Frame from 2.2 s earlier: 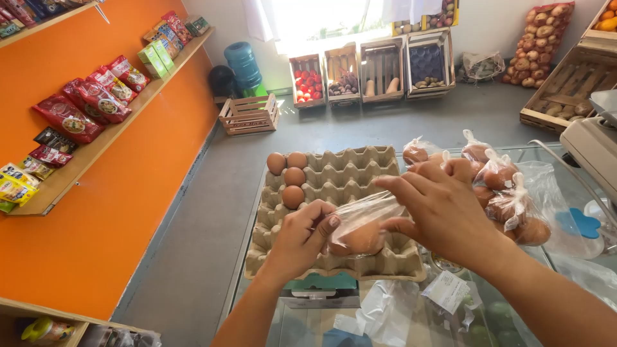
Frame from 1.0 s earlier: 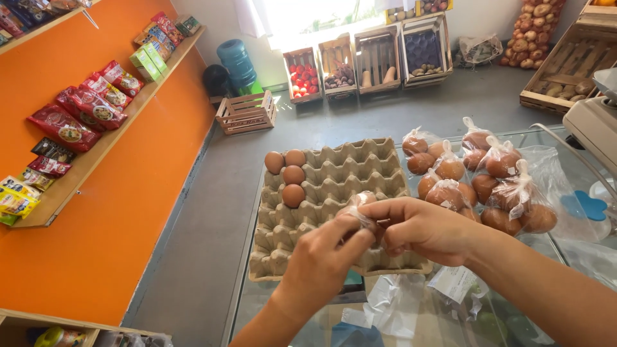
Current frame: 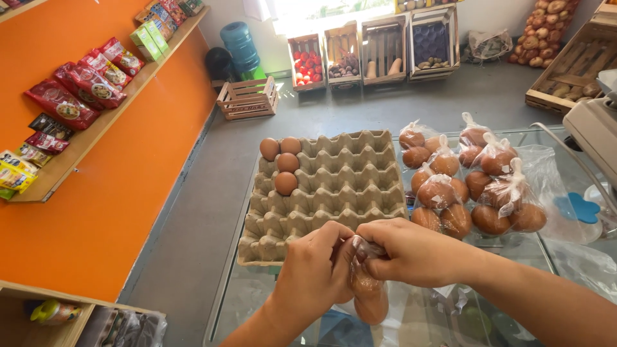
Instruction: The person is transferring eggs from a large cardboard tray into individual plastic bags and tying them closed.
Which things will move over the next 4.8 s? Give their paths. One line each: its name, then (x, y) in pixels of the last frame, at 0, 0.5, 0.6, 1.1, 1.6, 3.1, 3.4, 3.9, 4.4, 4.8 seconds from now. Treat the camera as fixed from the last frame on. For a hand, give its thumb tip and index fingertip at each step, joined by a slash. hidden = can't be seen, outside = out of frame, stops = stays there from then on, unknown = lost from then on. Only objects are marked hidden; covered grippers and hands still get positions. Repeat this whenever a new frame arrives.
clear plastic bag of three brown eggs: (367, 287) (358, 284) (358, 285) (356, 273) (353, 270) (365, 278) (363, 279) (364, 278) (367, 273) (378, 266)
left hand: (350, 243)/(347, 246) (346, 238)/(344, 240) (348, 237)/(347, 238) (338, 229)/(338, 229) (340, 226)/(340, 228) (345, 252)/(331, 244) (348, 250)/(331, 242) (357, 248)/(361, 245) (344, 246)/(350, 257) (357, 258)/(360, 271)
right hand: (375, 264)/(381, 260) (368, 257)/(378, 250) (364, 258)/(346, 229) (354, 242)/(348, 215) (350, 243)/(339, 235) (368, 249)/(356, 248) (351, 249)/(350, 251) (365, 247)/(362, 251) (363, 236)/(357, 238) (367, 227)/(366, 228)

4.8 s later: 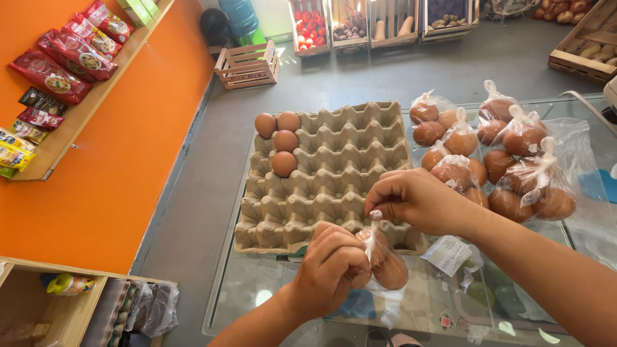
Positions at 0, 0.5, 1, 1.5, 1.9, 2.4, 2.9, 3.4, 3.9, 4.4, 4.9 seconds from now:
clear plastic bag of three brown eggs: (382, 258) (383, 263) (391, 250) (403, 245) (436, 252) (469, 239) outside (584, 132) (571, 129) (586, 135) (586, 135)
small clear plastic bag: (573, 147) (573, 147) (573, 147) (573, 147) (573, 147) (573, 147) (573, 147) hidden hidden hidden (582, 180)
left hand: (358, 252)/(362, 266) (364, 246)/(365, 250) (369, 239)/(370, 247) (378, 221)/(384, 232) (439, 240)/(429, 254) (400, 254)/(375, 226) (326, 214)/(330, 215) (323, 218)/(327, 222) (323, 220)/(329, 217) (264, 189)/(264, 182) (359, 260)/(360, 259)
right hand: (371, 214)/(369, 215) (385, 226)/(363, 233) (383, 212)/(377, 219) (408, 211)/(397, 218) (415, 214)/(409, 224) (509, 195)/(497, 203) outside outside (562, 80)/(579, 74) (523, 116)/(528, 92) (591, 180)/(616, 190)

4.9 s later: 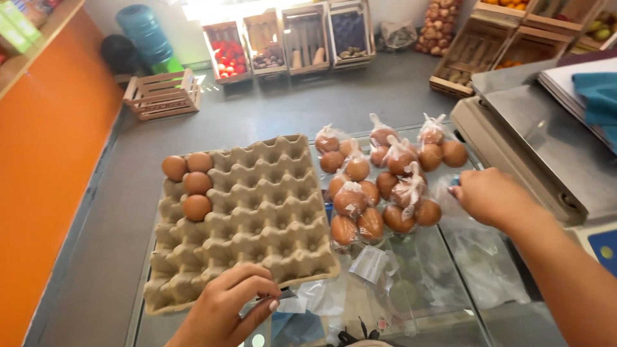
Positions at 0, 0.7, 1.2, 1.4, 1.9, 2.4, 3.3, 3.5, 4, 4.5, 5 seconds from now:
small clear plastic bag: (445, 191) (449, 189) (463, 199) (480, 199) (396, 193) (367, 259) outside outside outside (283, 334) (288, 277)
left hand: (275, 298)/(277, 296) (446, 246)/(453, 230) (436, 240)/(440, 225) (456, 244)/(452, 218) (350, 178)/(360, 173) (376, 248)/(365, 229) outside/(304, 333) outside outside outside (249, 315)/(255, 300)
right hand: (453, 190)/(470, 195) (457, 207)/(452, 204) (511, 204)/(495, 205) (541, 203)/(523, 188) (467, 266)/(458, 253) (389, 227)/(367, 185) outside outside outside outside (301, 310)/(294, 287)

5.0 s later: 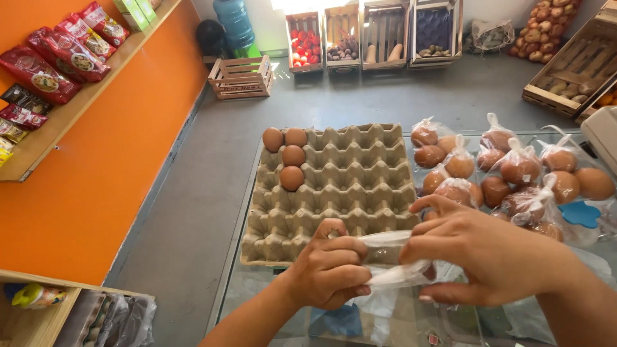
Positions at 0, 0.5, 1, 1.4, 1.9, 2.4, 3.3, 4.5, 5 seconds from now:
small clear plastic bag: (390, 262) (371, 216) (357, 205) (360, 209) (353, 214) (364, 214) (364, 223) (357, 225) (352, 228)
brown egg: (291, 177) (291, 177) (303, 155) (358, 207) (360, 208) (368, 212) (367, 224) (362, 232) (356, 235)
brown egg: (293, 156) (293, 156) (293, 156) (293, 156) (293, 156) (293, 156) (292, 160) (361, 203) (351, 205)
left hand: (366, 288)/(364, 276) (368, 244)/(355, 239) (353, 228)/(344, 227) (348, 222)/(337, 213) (347, 230)/(339, 185) (351, 225)/(343, 192) (348, 225)/(341, 208) (352, 228)/(338, 200) (343, 229)/(341, 188)
right hand: (415, 296)/(404, 273) (308, 176)/(294, 162) (308, 169)/(297, 142) (368, 218)/(349, 197) (367, 220)/(353, 201) (384, 214)/(378, 206) (301, 172)/(289, 154) (360, 218)/(357, 190) (348, 220)/(355, 200)

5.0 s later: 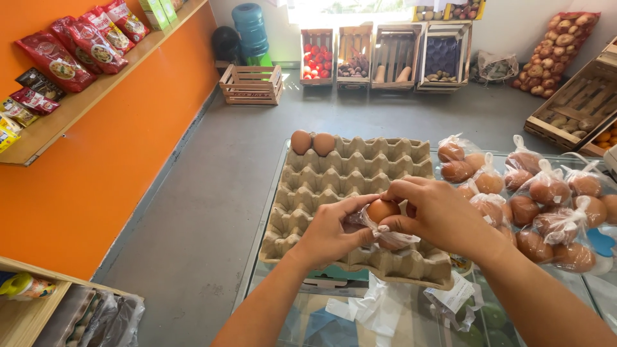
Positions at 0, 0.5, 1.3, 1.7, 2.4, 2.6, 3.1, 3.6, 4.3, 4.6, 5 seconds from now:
small clear plastic bag: (388, 233) (376, 232) (371, 240) (372, 241) (377, 242) (378, 242) (379, 239) (385, 232) (389, 234) (388, 236) (384, 236)
brown egg: (393, 240) (386, 241) hidden hidden (365, 251) (366, 249) stops
brown egg: (383, 211) (378, 210) (373, 222) (373, 224) (389, 249) (392, 249) (395, 244) (402, 234) (397, 242) (395, 244) (392, 243)
left hand: (380, 233)/(378, 192) (373, 231)/(369, 196) (374, 246)/(368, 213) (379, 248)/(370, 214) (378, 236)/(373, 217) (377, 235)/(371, 218) (377, 231)/(371, 216) (376, 226)/(371, 213) (376, 228)/(370, 209) (377, 231)/(370, 211) (377, 232)/(374, 213)
right hand: (383, 225)/(390, 206) (385, 237)/(381, 201) (392, 243)/(378, 219) (391, 243)/(381, 224) (387, 241)/(390, 228) (396, 254)/(398, 233) (404, 241)/(407, 233) (408, 213)/(414, 217) (354, 165)/(350, 153) (328, 153)/(322, 131) (321, 152)/(323, 127)

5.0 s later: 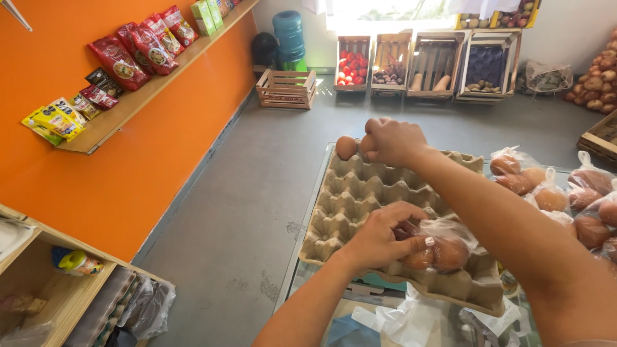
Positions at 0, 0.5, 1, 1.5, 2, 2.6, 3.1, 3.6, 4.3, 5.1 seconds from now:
small clear plastic bag: (439, 246) (444, 250) (432, 253) (430, 250) (434, 249) (438, 244) (449, 248) (457, 243) (463, 242) (457, 245)
brown egg: (418, 254) (420, 259) (416, 255) (415, 254) (413, 253) (416, 252) (424, 253) (433, 254) (436, 257) (431, 255)
brown egg: (450, 254) (450, 256) (451, 259) (449, 258) (449, 259) (452, 262) (461, 263) (471, 258) stops
brown egg: (369, 147) (448, 203) (440, 223) (436, 227) (440, 229) (446, 242) (452, 250) (459, 247) (459, 247) (454, 242)
left hand: (432, 241)/(428, 221) (432, 244)/(429, 231) (424, 235)/(412, 230) (425, 231)/(415, 228) (423, 229)/(416, 230) (420, 229)/(414, 229) (444, 257)/(441, 238) (439, 241)/(430, 234) (454, 228)/(448, 226) (436, 228)/(440, 227)
right hand: (368, 157)/(371, 133) (455, 219)/(459, 187) (446, 232)/(448, 209) (441, 242)/(447, 220) (467, 249)/(454, 224) (483, 238)/(475, 228) (483, 239)/(478, 231) (496, 228)/(493, 223) (490, 234)/(489, 210) (513, 238)/(524, 250)

